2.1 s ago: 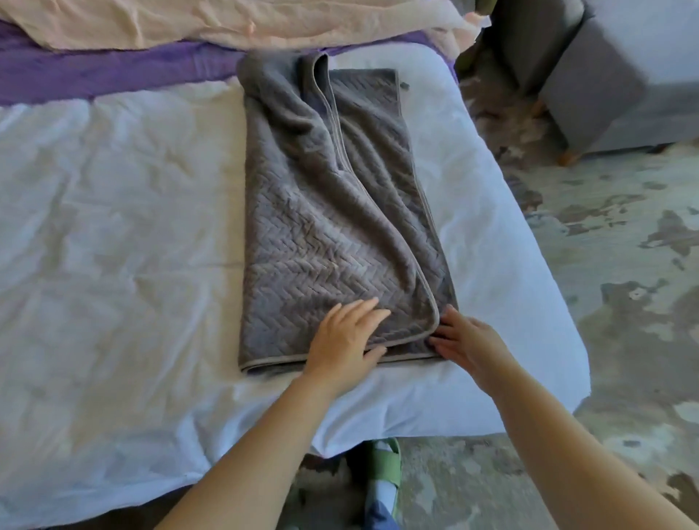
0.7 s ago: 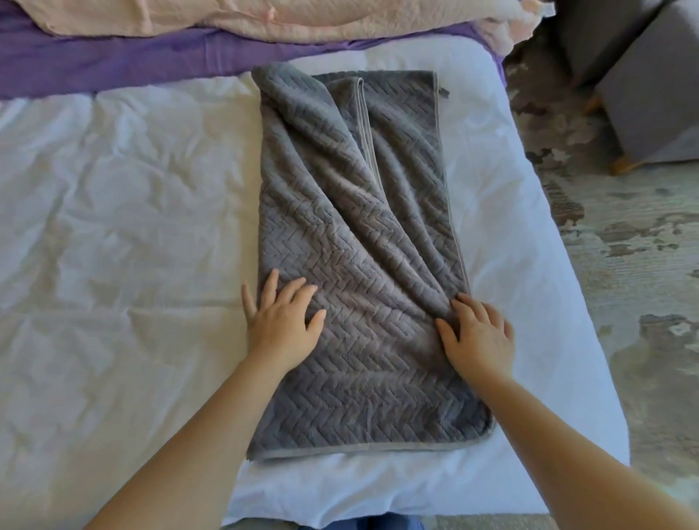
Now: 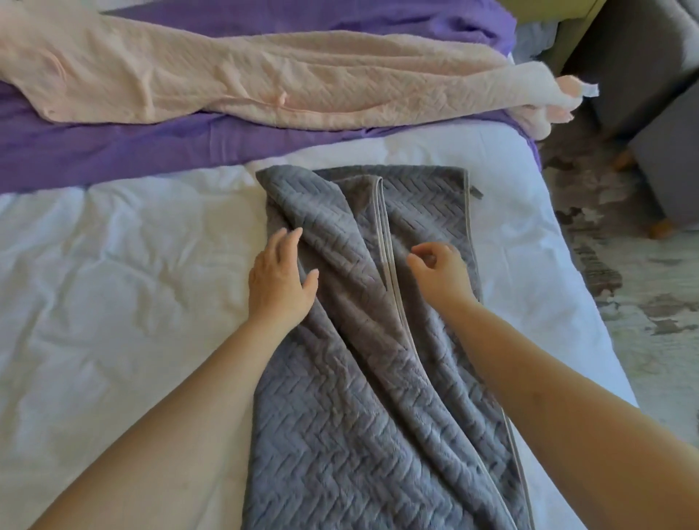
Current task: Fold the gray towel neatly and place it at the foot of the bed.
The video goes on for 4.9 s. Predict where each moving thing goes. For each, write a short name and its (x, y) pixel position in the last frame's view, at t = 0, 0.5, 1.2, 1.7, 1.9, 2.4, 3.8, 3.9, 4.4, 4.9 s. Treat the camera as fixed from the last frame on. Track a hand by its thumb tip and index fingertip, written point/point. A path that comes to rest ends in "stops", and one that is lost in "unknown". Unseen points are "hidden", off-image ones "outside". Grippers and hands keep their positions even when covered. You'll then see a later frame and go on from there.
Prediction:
gray herringbone towel: (371, 355) (370, 315) (368, 288) (375, 282) (375, 273) (378, 281) (375, 405) (377, 413) (383, 419) (379, 399)
left hand: (315, 269)/(298, 228) (288, 193)/(287, 151) (295, 168)/(288, 173) (311, 164)/(305, 164) (305, 150)/(299, 158) (352, 221)/(351, 202) (287, 448)/(265, 448) (287, 475)/(265, 468) (267, 507)/(240, 482) (340, 391)/(330, 351)
right hand: (410, 252)/(413, 247) (373, 189)/(376, 191) (442, 161)/(438, 155) (450, 179)/(466, 172) (460, 159)/(461, 165) (458, 222)/(456, 242) (461, 490)/(477, 471) (477, 472)/(477, 483) (486, 470)/(494, 474) (457, 334)/(454, 340)

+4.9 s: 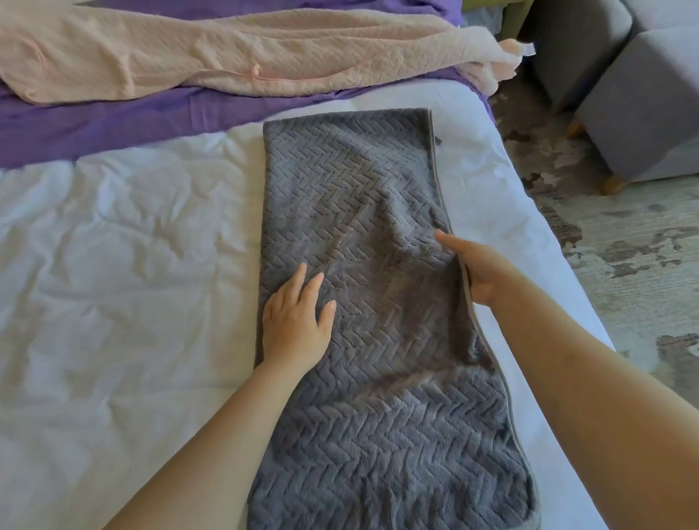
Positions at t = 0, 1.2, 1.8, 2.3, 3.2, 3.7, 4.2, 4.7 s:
gray herringbone towel: (366, 306) (371, 300) (372, 319) (375, 346) (372, 333) (363, 267) (361, 258) (363, 251)
left hand: (330, 299)/(318, 270) (352, 349)/(345, 311) (309, 466)/(279, 424) (264, 525)/(242, 513) (229, 431)/(236, 427) (245, 268)/(246, 276) (281, 267)/(282, 259) (277, 255)/(273, 248)
right hand: (427, 238)/(427, 253) (461, 308)/(474, 323) (488, 443)/(498, 450) (509, 480)/(520, 493) (528, 393)/(529, 398) (477, 252)/(475, 275) (449, 263)/(452, 256) (447, 246)/(453, 246)

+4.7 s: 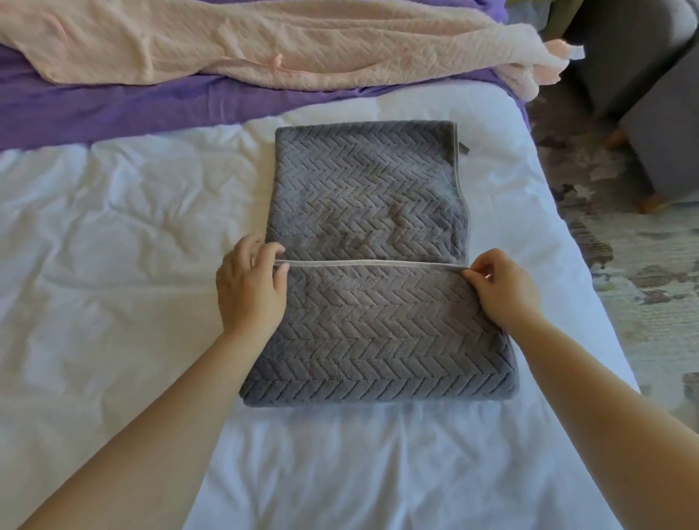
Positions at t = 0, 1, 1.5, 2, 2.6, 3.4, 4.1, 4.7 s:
gray herringbone towel: (374, 268) (368, 263) (372, 231) (371, 216) (373, 216) (369, 205) (370, 211) (400, 249)
left hand: (282, 265)/(278, 257) (304, 421)/(303, 334) (260, 306)/(268, 283) (275, 156)/(284, 189) (286, 153)/(277, 167) (348, 152)/(345, 121) (284, 184)/(255, 186) (324, 250)/(277, 257)
right hand: (465, 268)/(472, 269) (452, 415)/(441, 329) (493, 295)/(499, 275) (470, 181)/(459, 193) (456, 163)/(462, 182) (390, 137)/(398, 107) (436, 193)/(474, 179) (465, 256)/(472, 273)

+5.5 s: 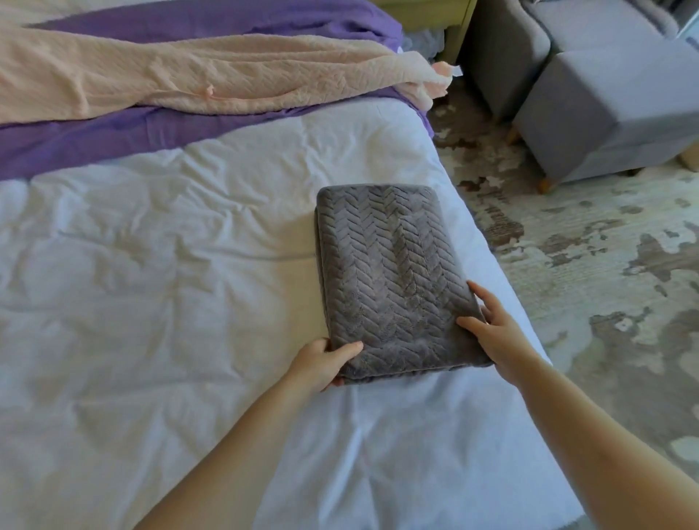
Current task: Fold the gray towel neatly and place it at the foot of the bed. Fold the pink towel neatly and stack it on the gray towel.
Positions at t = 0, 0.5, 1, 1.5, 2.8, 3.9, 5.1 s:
gray herringbone towel: (395, 282) (493, 426) (483, 407) (161, 403) stops
pink herringbone towel: (208, 74) (208, 74) (208, 74) (208, 74) (208, 74) (187, 85) outside
left hand: (361, 342)/(350, 357) (405, 451)/(366, 453) (425, 423)/(404, 378) (358, 431)/(354, 399) (76, 253)/(76, 236) (149, 213)/(140, 193) unknown
right hand: (458, 318)/(465, 280) (507, 404)/(503, 360) (463, 407)/(469, 357) (486, 388)/(474, 369) (207, 240)/(199, 239) (222, 131)/(228, 127) unknown

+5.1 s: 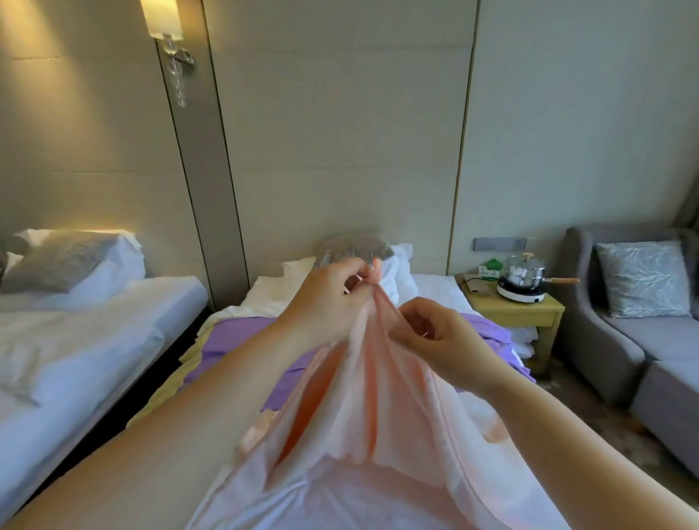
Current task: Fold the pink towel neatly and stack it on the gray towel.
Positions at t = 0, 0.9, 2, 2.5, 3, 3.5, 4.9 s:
pink herringbone towel: (371, 410) (434, 420) (329, 444) (326, 448) (361, 425) (384, 472) (401, 489)
left hand: (378, 271)/(377, 289) (446, 189)/(446, 182) (278, 173)/(261, 166) (311, 204)/(307, 201) (352, 202)/(352, 192) (416, 332)/(414, 284) (404, 314)/(392, 337)
right hand: (390, 329)/(391, 329) (446, 333)/(459, 329) (358, 373)/(349, 362) (329, 340)/(341, 321) (401, 352)/(402, 357) (394, 340)/(384, 347) (435, 409)/(430, 392)

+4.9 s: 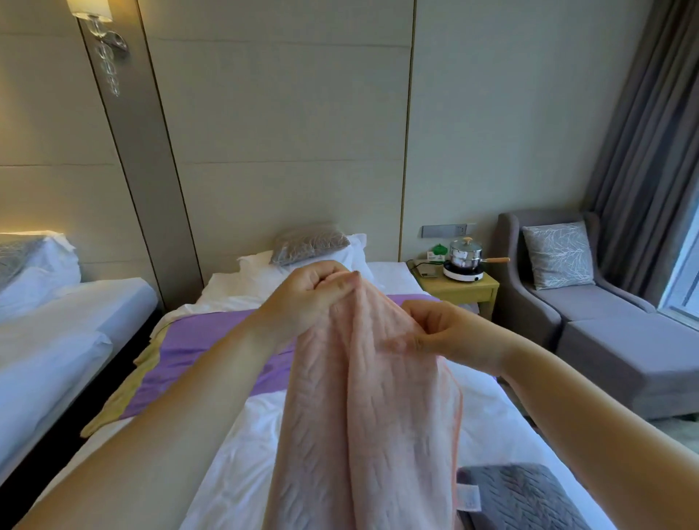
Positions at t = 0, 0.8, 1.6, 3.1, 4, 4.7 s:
pink herringbone towel: (366, 421) (389, 434) (367, 431) (346, 432) (343, 441) (326, 435)
left hand: (361, 274)/(352, 294) (379, 327)/(380, 320) (347, 320)/(326, 328) (370, 297)/(360, 291) (344, 289)/(355, 286) (302, 252)/(312, 248)
right hand: (388, 343)/(384, 335) (397, 339)/(404, 338) (442, 325)/(436, 318) (377, 324)/(380, 317) (398, 346)/(391, 343) (369, 364)/(371, 377)

